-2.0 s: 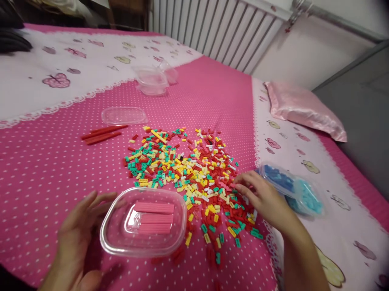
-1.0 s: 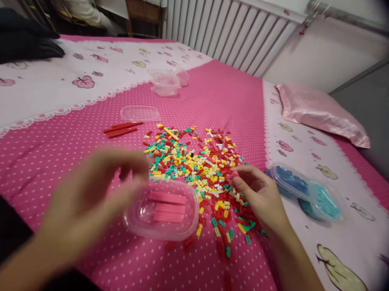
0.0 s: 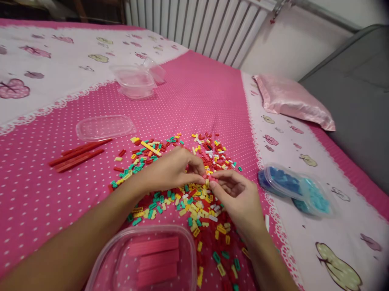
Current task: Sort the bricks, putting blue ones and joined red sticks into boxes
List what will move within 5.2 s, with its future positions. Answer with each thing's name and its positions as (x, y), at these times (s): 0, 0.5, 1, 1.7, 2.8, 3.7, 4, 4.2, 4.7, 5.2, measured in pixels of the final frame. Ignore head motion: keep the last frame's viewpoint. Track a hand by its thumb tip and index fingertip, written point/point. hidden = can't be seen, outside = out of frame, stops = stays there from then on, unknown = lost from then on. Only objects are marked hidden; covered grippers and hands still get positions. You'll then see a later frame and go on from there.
stick of joined pink bricks: (210, 180) (207, 180) (210, 178) (205, 179) (208, 183) (208, 186) (206, 186) (207, 182) (197, 168) (204, 167)
left hand: (207, 183)/(203, 183) (208, 183)/(203, 184) (208, 184)/(203, 183) (201, 182)/(201, 184) (209, 190)/(203, 191) (209, 190)/(200, 190) (209, 193)/(197, 191) (205, 185)/(197, 185) (197, 171)/(190, 172) (201, 171)/(195, 173)
right hand: (208, 181)/(209, 177) (206, 184)/(207, 183) (210, 181)/(210, 178) (207, 183)/(208, 180) (213, 185)/(209, 186) (206, 186)/(212, 185) (203, 186)/(209, 187) (212, 183)/(213, 179) (233, 185)/(229, 181) (228, 189)/(225, 192)

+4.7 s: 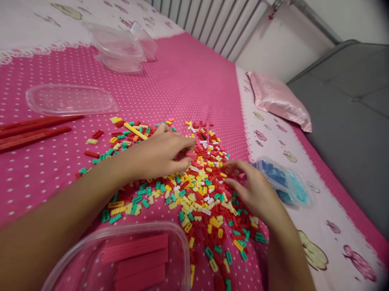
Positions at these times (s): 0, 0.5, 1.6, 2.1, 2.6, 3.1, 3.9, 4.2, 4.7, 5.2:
stick of joined pink bricks: (191, 156) (199, 155) (206, 168) (203, 171) (202, 165) (201, 170) (197, 168) (200, 171) (198, 170) (201, 175)
left hand: (190, 160)/(182, 161) (196, 160)/(189, 162) (205, 172)/(197, 173) (203, 175)/(195, 176) (200, 169)/(191, 170) (201, 173)/(195, 177) (203, 173)/(196, 177) (204, 176)/(197, 180) (202, 175)/(194, 178) (203, 179)/(196, 183)
right hand: (227, 177)/(223, 172) (223, 181)/(219, 184) (214, 169)/(213, 168) (210, 173)/(209, 175) (209, 173)/(207, 166) (209, 174)/(209, 165) (214, 174)/(212, 169) (209, 178)/(206, 175) (214, 172)/(211, 166) (208, 177)/(211, 176)

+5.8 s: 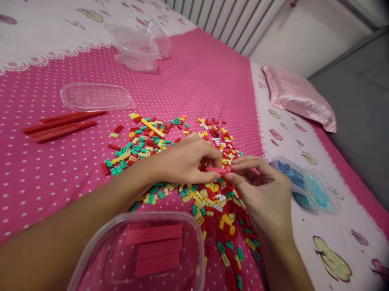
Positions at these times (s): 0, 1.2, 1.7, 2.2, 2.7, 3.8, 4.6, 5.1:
stick of joined pink bricks: (218, 170) (203, 125) (197, 125) (191, 123) hidden (205, 154) (208, 161) (201, 153)
left hand: (218, 175)/(213, 177) (208, 131)/(210, 124) (199, 131)/(201, 128) (198, 125)/(197, 123) (204, 135)/(196, 147) (203, 157)/(209, 159) (212, 167)/(213, 164) (203, 157)/(206, 156)
right hand: (224, 172)/(231, 168) (221, 190)/(217, 192) (223, 246)/(207, 226) (240, 168)/(235, 154) (213, 169)/(205, 156) (213, 178)/(209, 171) (227, 162)/(228, 161) (213, 172)/(209, 171)

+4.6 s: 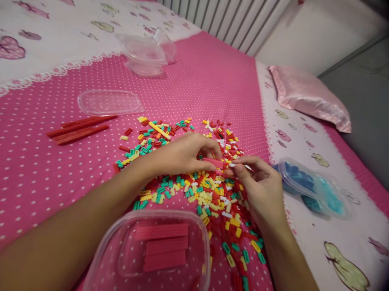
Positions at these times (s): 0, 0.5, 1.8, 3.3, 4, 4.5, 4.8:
stick of joined pink bricks: (213, 162) (207, 154) (218, 161) (218, 166) (218, 167) (223, 168) (223, 164)
left hand: (217, 168)/(218, 165) (209, 159)/(211, 157) (222, 167)/(219, 163) (228, 173)/(221, 171) (229, 173)/(220, 172) (227, 172)/(219, 171) (225, 169)/(220, 170)
right hand: (232, 164)/(233, 162) (218, 173)/(214, 172) (228, 168)/(227, 159) (227, 172)/(229, 166) (226, 170)/(232, 167) (225, 171)/(230, 166) (226, 169)/(224, 162)

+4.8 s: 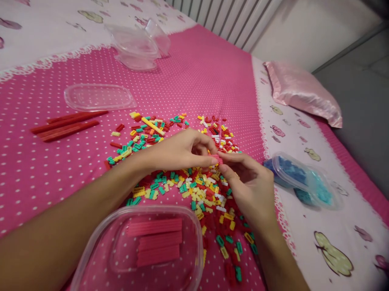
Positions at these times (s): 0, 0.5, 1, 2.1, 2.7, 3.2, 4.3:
clear plastic box with pink sticks: (140, 251) (140, 251) (140, 251) (161, 266) (154, 264) (150, 268) (151, 245)
stick of joined pink bricks: (216, 159) (218, 161) (214, 167) (169, 243) (162, 248) (159, 250) (165, 237)
left hand: (218, 164)/(214, 165) (220, 169)/(214, 169) (219, 173)/(209, 174) (202, 142)/(205, 151) (201, 144)/(204, 151) (200, 143)/(204, 151) (200, 151)/(201, 152)
right hand: (219, 164)/(217, 158) (219, 164)/(218, 160) (213, 170)/(214, 170) (184, 238)/(183, 229) (182, 243)/(172, 243) (178, 252)/(169, 249) (228, 162)/(225, 149)

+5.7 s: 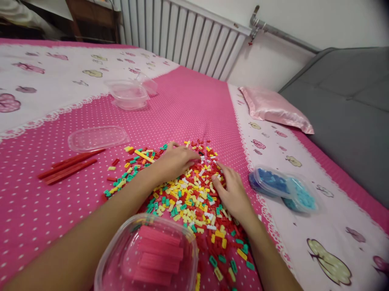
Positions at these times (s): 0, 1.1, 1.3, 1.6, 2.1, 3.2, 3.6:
left hand: (195, 162)/(199, 163) (196, 191)/(195, 183) (196, 195)/(196, 184) (198, 194)/(199, 187) (198, 195)/(201, 188) (199, 199)/(200, 189) (189, 194)/(200, 187)
right hand: (215, 175)/(218, 162) (201, 190)/(202, 188) (201, 190)/(202, 188) (197, 192)/(199, 191) (197, 194)/(199, 193) (199, 194)/(201, 196) (201, 193)/(197, 192)

